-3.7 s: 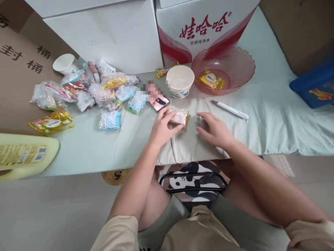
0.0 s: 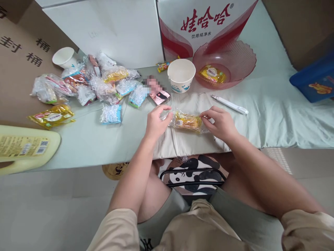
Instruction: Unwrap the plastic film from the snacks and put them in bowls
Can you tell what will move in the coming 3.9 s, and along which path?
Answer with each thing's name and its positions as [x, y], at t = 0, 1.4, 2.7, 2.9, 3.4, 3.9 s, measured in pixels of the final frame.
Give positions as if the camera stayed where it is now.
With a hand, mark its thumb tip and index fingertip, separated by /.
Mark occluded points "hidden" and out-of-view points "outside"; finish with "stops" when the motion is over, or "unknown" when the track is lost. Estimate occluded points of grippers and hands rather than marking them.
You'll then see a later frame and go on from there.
yellow snack packets: [187, 122] [186, 125] [170, 118] [169, 117] [174, 119] [164, 111]
clear plastic film: [185, 121] [177, 130] [176, 124] [180, 115] [181, 121] [172, 114]
left hand: [172, 114]/[173, 110] [177, 118]/[177, 116] [174, 108]/[169, 110] [170, 105]/[168, 108] [178, 109]/[173, 110] [158, 101]/[157, 103]
right hand: [203, 117]/[198, 116] [200, 121]/[197, 125] [193, 128]/[190, 130] [196, 126]/[189, 121] [184, 136]/[178, 136] [193, 126]/[186, 125]

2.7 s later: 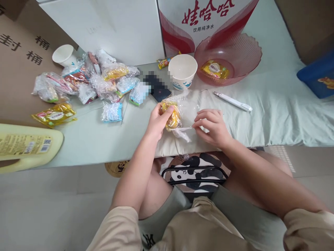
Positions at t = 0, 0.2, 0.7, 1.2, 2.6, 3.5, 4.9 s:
yellow snack packets: [171, 116] [170, 114] [175, 117] [165, 109] [191, 115] [186, 113] [213, 106]
clear plastic film: [177, 122] [182, 113] [182, 118] [173, 111] [195, 116] [186, 118] [168, 120]
left hand: [175, 105]/[170, 107] [171, 103]/[168, 105] [179, 107]/[174, 108] [158, 99]/[158, 101] [186, 110]/[187, 113] [178, 110]/[174, 111] [138, 98]/[141, 101]
right hand: [195, 125]/[191, 128] [198, 123]/[190, 118] [185, 134]/[179, 134] [195, 124]/[188, 123] [194, 121]/[194, 113] [188, 123]/[197, 99] [219, 107]/[215, 97]

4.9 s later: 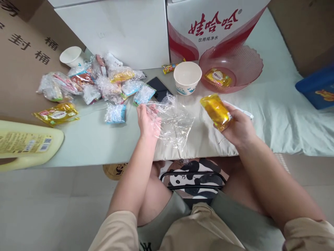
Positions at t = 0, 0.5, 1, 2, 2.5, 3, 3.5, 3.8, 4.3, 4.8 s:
yellow snack packets: [217, 112] [232, 72] stops
clear plastic film: [171, 124] [175, 131] [184, 124] [191, 130] [194, 125] [201, 125] [198, 126] [191, 128] [186, 130] [186, 127]
left hand: [144, 101]/[146, 105] [167, 103]/[164, 109] [148, 102]/[151, 105] [174, 112]/[167, 110] [164, 105]/[160, 102] [165, 115]/[161, 105] [158, 111]/[156, 114] [161, 113]/[159, 116] [161, 103]/[166, 106] [161, 118]/[152, 105]
right hand: [222, 114]/[218, 104] [206, 117]/[212, 95] [222, 102]/[213, 110] [225, 103]/[219, 111] [233, 103]/[228, 109] [246, 101]/[245, 104] [238, 111]/[240, 106] [230, 139]/[220, 124] [198, 137]/[189, 123] [205, 127]/[201, 116]

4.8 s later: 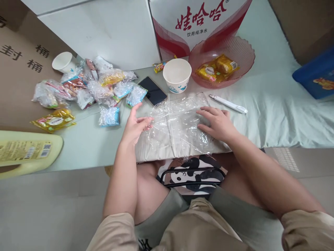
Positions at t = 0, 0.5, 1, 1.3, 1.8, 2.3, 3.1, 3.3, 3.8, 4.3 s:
clear plastic film: [179, 125] [176, 132] [185, 143] [188, 145] [185, 128] [183, 115] [187, 120] [185, 120] [185, 135] [183, 110]
left hand: [153, 118]/[144, 105] [149, 116]/[146, 112] [157, 135]/[153, 136] [168, 122]/[163, 124] [155, 103]/[176, 116] [173, 127]/[170, 114] [177, 128]/[176, 114] [178, 122]/[179, 119] [161, 129]/[164, 134] [173, 121]/[168, 120]
right hand: [199, 124]/[195, 113] [202, 123]/[198, 124] [213, 131]/[210, 132] [219, 121]/[214, 121] [191, 126]/[195, 130] [198, 126]/[190, 114] [195, 121]/[201, 96] [191, 122]/[190, 121] [203, 128]/[196, 124] [198, 118]/[204, 117]

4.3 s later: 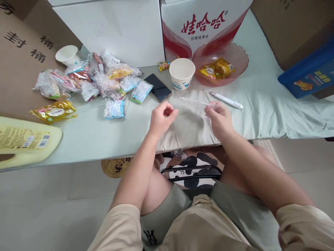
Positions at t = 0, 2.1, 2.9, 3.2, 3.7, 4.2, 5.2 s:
white utility knife: [227, 100] hidden [224, 98] [208, 107] [215, 107] [223, 107] [223, 107]
blue and green snack packets: [141, 91] [126, 86] [182, 105] [180, 103] [183, 109] [184, 115] [181, 114]
clear plastic film: [141, 91] [124, 85] [183, 105] [181, 103] [183, 109] [183, 115] [183, 113]
left hand: [178, 112]/[174, 111] [174, 116]/[172, 119] [187, 108]/[178, 100] [188, 112]/[177, 99] [184, 108]/[177, 101] [173, 105]/[171, 109] [168, 114]/[165, 113]
right hand: [202, 108]/[207, 109] [137, 91]/[129, 91] [224, 102]/[223, 95] [209, 110]/[204, 113] [220, 109]/[216, 107] [190, 121]/[185, 107] [201, 119]/[196, 116]

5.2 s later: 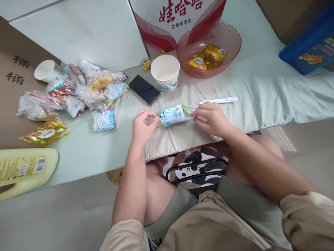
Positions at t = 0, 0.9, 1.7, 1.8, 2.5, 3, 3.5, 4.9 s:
blue and green snack packets: [174, 115] [176, 124] [206, 84] [218, 48] [205, 55] stops
clear plastic film: [175, 116] [171, 133] [147, 125] [149, 128] [167, 134] [180, 116] [182, 126] [181, 126]
left hand: [158, 119]/[155, 119] [162, 118]/[159, 121] [134, 112]/[132, 120] [136, 111]/[133, 120] [139, 105]/[151, 113] [148, 110]/[148, 110] [152, 119]/[143, 117] [166, 113]/[157, 115]
right hand: [195, 120]/[189, 116] [194, 122]/[183, 113] [207, 89]/[210, 80] [219, 61]/[225, 49] [183, 108]/[190, 112] [211, 95]/[207, 103] [209, 102]/[211, 104] [183, 115]/[189, 119]

